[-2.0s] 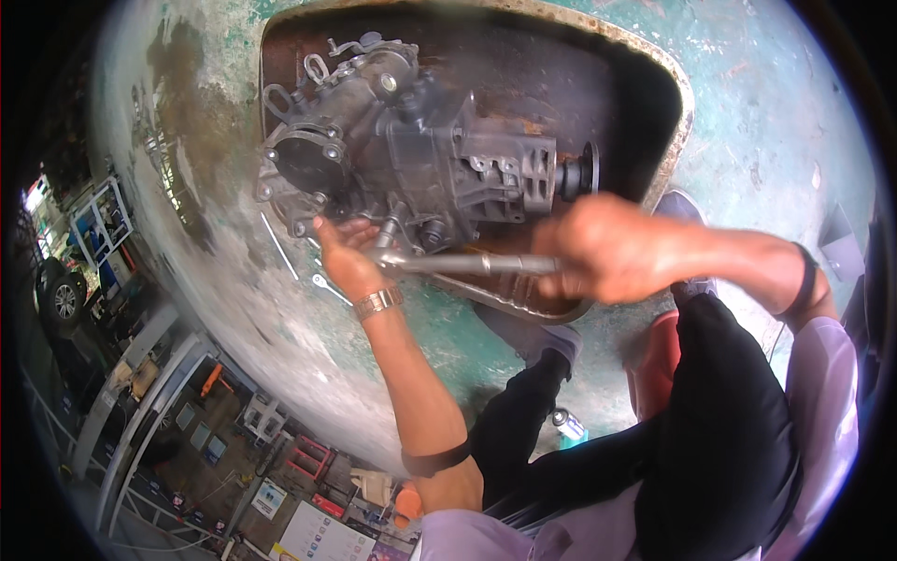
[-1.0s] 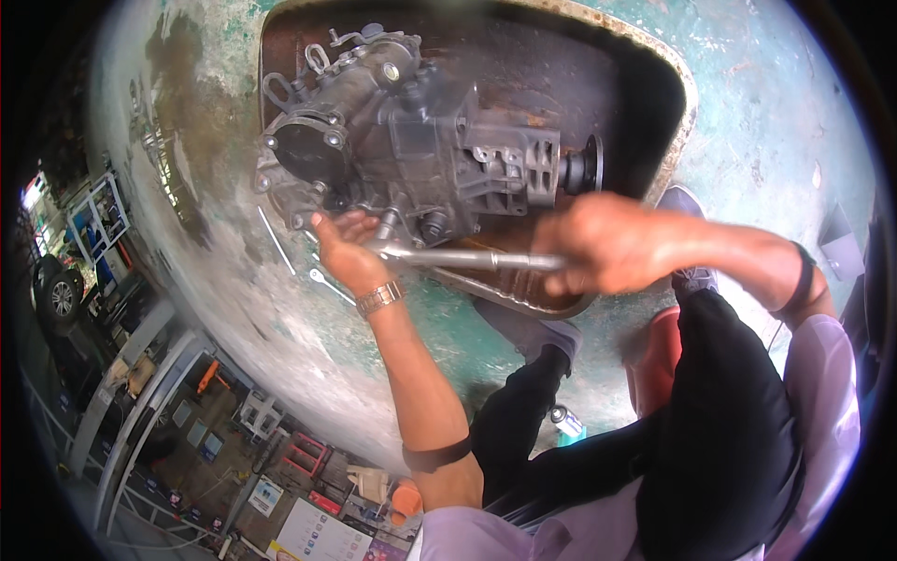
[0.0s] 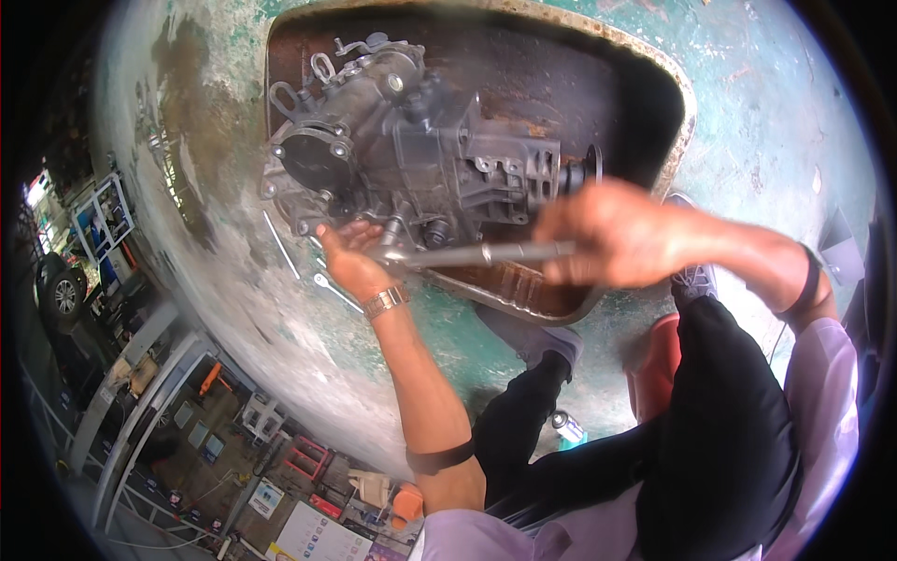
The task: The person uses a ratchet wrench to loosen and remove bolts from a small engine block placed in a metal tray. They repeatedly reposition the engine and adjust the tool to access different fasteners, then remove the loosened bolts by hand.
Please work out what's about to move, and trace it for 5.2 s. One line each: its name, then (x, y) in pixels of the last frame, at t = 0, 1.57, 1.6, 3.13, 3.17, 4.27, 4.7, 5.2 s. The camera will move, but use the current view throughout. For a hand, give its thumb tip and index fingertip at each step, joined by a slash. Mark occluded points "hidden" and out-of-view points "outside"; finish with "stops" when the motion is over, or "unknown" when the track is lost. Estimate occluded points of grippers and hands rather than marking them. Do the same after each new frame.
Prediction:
long steel ratchet wrench with socket: (485, 254) (493, 275) (491, 284) (414, 179) (420, 178) (478, 268) (488, 279) (503, 261)
left hand: (314, 231)/(358, 227) (313, 229)/(347, 228) (313, 227)/(346, 226) (349, 277)/(364, 240) (350, 276)/(365, 240) (371, 273)/(400, 244) (373, 298)/(375, 260) (399, 259)/(395, 242)
right hand: (555, 268)/(554, 250) (543, 291)/(551, 281) (542, 305)/(551, 295) (397, 154)/(412, 120) (417, 151)/(431, 122) (539, 287)/(539, 269) (549, 296)/(558, 278) (569, 287)/(574, 267)

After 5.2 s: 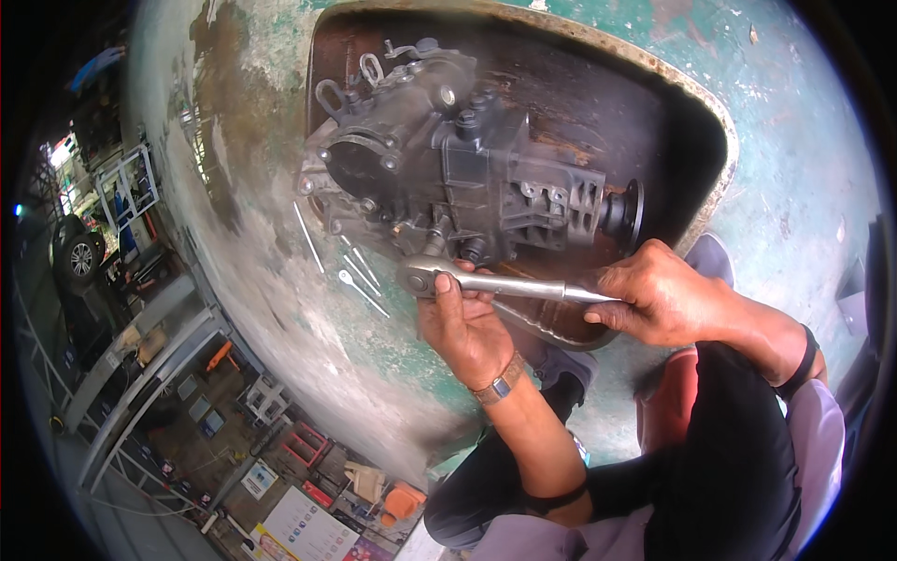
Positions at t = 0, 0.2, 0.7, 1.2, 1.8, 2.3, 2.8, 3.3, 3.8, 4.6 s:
long steel ratchet wrench with socket: (540, 289) (544, 286) (547, 281) (524, 305) (507, 282) (453, 241) (485, 205) (504, 309) (451, 204) (495, 310)
left hand: (437, 276)/(433, 257) (448, 271)/(443, 258) (459, 287)/(439, 252) (397, 298)/(409, 277) (392, 286)/(408, 269) (390, 287)/(415, 265) (362, 244)/(398, 241) (375, 227)/(398, 229) (354, 243)/(394, 237) (369, 229)/(399, 231)
right hand: (599, 321)/(606, 302) (606, 318)/(611, 298) (613, 313)/(609, 293) (582, 329)/(595, 318) (565, 305)/(587, 288) (489, 220)/(477, 189) (510, 170)/(519, 160) (561, 347)/(565, 333) (451, 151)/(462, 137) (551, 350)/(557, 334)

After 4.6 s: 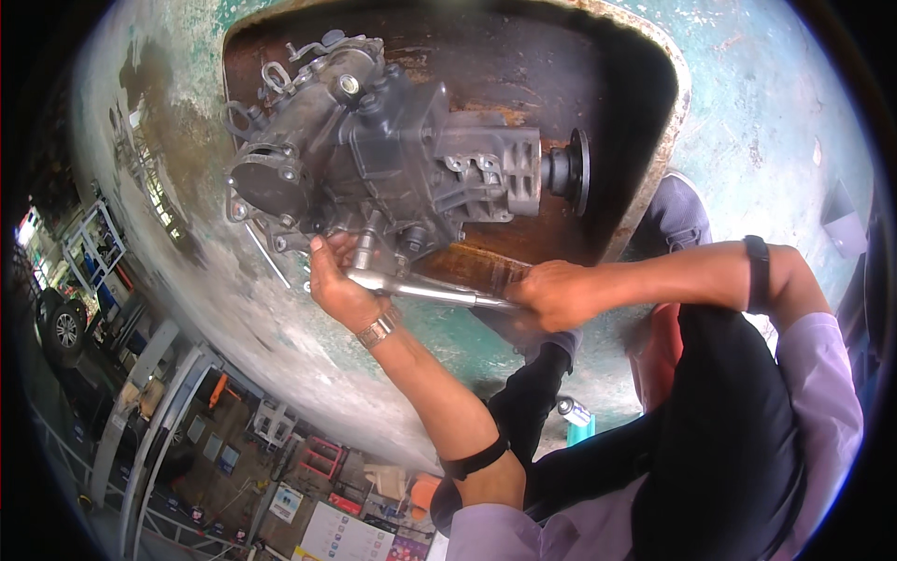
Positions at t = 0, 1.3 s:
right hand: (522, 326)/(527, 308) (512, 304)/(518, 281)

